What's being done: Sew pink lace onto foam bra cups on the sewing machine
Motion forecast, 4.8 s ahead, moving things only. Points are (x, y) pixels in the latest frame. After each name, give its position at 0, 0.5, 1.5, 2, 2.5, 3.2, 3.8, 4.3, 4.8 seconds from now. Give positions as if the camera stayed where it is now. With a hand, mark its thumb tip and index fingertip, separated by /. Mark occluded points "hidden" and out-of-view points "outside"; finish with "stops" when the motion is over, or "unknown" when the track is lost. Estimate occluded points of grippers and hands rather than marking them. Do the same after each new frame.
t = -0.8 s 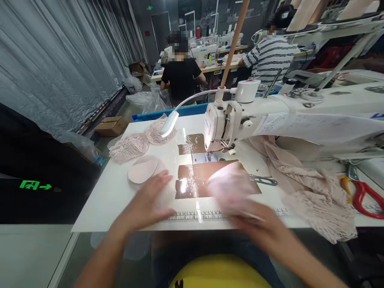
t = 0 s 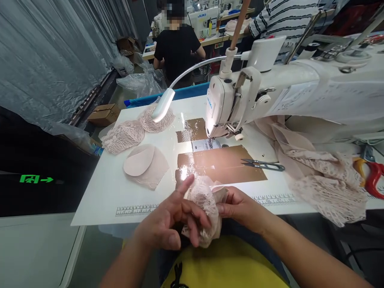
pink lace-covered foam bra cup: (203, 210) (204, 206) (207, 208) (209, 204) (208, 198) (206, 218) (205, 212) (207, 204) (195, 170)
left hand: (175, 242)/(191, 176) (207, 196)/(208, 186) (200, 204)/(201, 192) (184, 203)/(183, 205) (216, 226)/(215, 201) (206, 214)/(205, 207) (205, 190)/(202, 194) (212, 184)/(210, 191) unknown
right hand: (218, 209)/(210, 211) (213, 183)/(210, 181) (211, 195)/(219, 195) (227, 187)/(233, 195) (223, 176)/(225, 181) (209, 197)/(212, 205) (208, 184)/(208, 186) (213, 181)/(217, 186) (238, 158)/(236, 163)

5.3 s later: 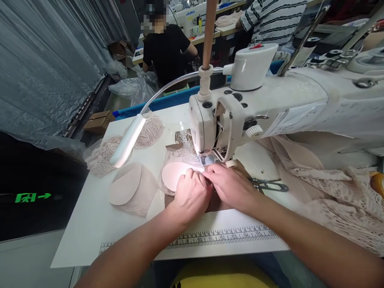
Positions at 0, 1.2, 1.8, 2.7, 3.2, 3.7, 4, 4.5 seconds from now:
pink lace-covered foam bra cup: (179, 173) (182, 160) (177, 164) (196, 207) (194, 204) (193, 201) (201, 210) (199, 205)
left hand: (205, 183)/(201, 186) (197, 169)/(203, 165) (195, 168)/(201, 160) (191, 181)/(197, 174) unknown
right hand: (214, 178)/(206, 179) (219, 174)/(206, 169) (220, 175)/(205, 171) (211, 185)/(202, 184) (208, 185)/(200, 184) (210, 189)/(208, 188) (209, 188)/(217, 192) (214, 179)/(208, 175)

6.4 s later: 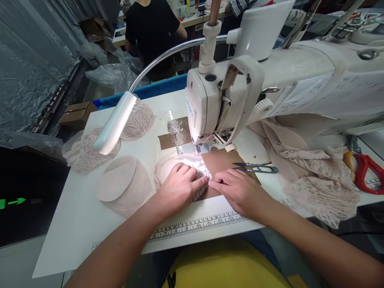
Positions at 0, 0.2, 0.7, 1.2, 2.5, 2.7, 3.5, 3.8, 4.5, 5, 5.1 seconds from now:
pink lace-covered foam bra cup: (182, 172) (183, 171) (182, 172) (182, 173) (174, 151) (173, 148) (174, 151) (184, 175) (183, 171) (181, 161) (182, 159)
left hand: (199, 184)/(207, 178) (199, 184)/(207, 177) (195, 184)/(206, 172) (192, 183)/(202, 169) (190, 166)/(201, 156) (189, 160)/(199, 153) (183, 157)/(186, 152) (189, 164)/(187, 166) (191, 167)/(200, 155) stops
right hand: (228, 188)/(210, 186) (226, 186)/(211, 187) (225, 180)/(213, 180) (225, 180)/(213, 181) (212, 163)/(204, 163) (211, 159)/(202, 158) (212, 158)/(202, 159) (214, 158)/(202, 159) (210, 160)/(201, 158) stops

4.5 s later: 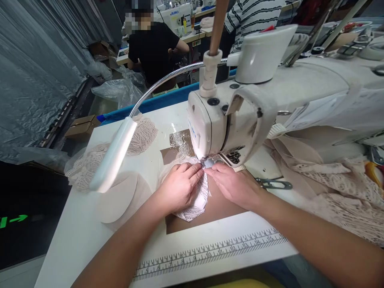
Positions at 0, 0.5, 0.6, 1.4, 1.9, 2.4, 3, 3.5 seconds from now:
pink lace-covered foam bra cup: (187, 189) (185, 177) (185, 175) (178, 166) (180, 173) (178, 167) (178, 165) (176, 163)
left hand: (196, 184)/(205, 170) (194, 184)/(205, 171) (194, 184)/(206, 171) (195, 177)/(200, 165) (206, 226)/(218, 215) (201, 185)/(207, 177) (203, 186)/(207, 174) (203, 184)/(204, 173)
right hand: (216, 176)/(206, 173) (216, 176)/(207, 174) (217, 176)/(207, 175) (214, 176)/(203, 173) (215, 180)/(204, 180) (216, 180)/(205, 177) (218, 183)/(208, 182) (218, 175)/(208, 172)

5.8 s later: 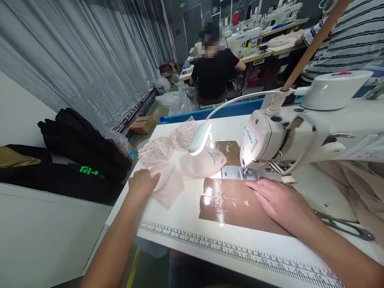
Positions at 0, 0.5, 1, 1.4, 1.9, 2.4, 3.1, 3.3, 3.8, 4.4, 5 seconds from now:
pink lace-covered foam bra cup: (163, 181) (231, 235) (243, 215) (239, 208) (238, 204) (233, 192) (232, 189) (231, 186) (229, 185) (231, 189) (229, 186)
left hand: (160, 172)/(153, 174) (222, 212)/(233, 191) (234, 182)/(239, 175) (236, 178)/(243, 176) (241, 191)/(244, 178) (235, 182)/(242, 177) (239, 190)/(245, 185) (235, 185)/(242, 181) (241, 193)/(252, 187) (218, 178)/(208, 181) (230, 182)/(225, 181)
right hand: (260, 190)/(247, 184) (262, 196)/(256, 200) (254, 200)/(253, 202) (253, 196)/(252, 196) (253, 193)/(249, 186) (261, 188)/(250, 184) (263, 191)/(250, 191) (262, 190)/(249, 188) (267, 187)/(253, 185) (249, 207)/(248, 208) (247, 206)/(246, 205)

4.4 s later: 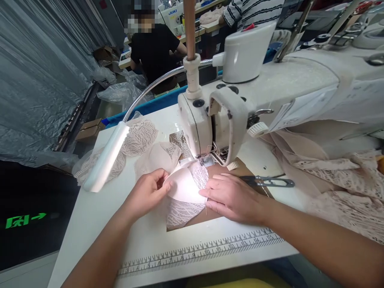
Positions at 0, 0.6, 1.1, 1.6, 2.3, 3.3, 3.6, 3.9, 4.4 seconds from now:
pink lace-covered foam bra cup: (187, 190) (185, 187) (185, 186) (181, 185) (182, 186) (186, 184) (184, 182) (182, 178) (181, 172)
left hand: (174, 182)/(165, 188) (186, 181)/(183, 179) (184, 183)/(181, 171) (199, 185)/(206, 176) (193, 184)/(203, 171) (195, 179)/(203, 170) (195, 178)/(202, 168) (195, 175)/(199, 164) (197, 186)/(194, 181)
right hand: (208, 201)/(209, 201) (207, 199)/(207, 197) (205, 202)/(206, 197) (207, 199)/(205, 197) (216, 176)/(206, 174) (217, 175)/(207, 174) (215, 175)/(207, 177) (214, 174)/(205, 173) (219, 175)/(209, 177)

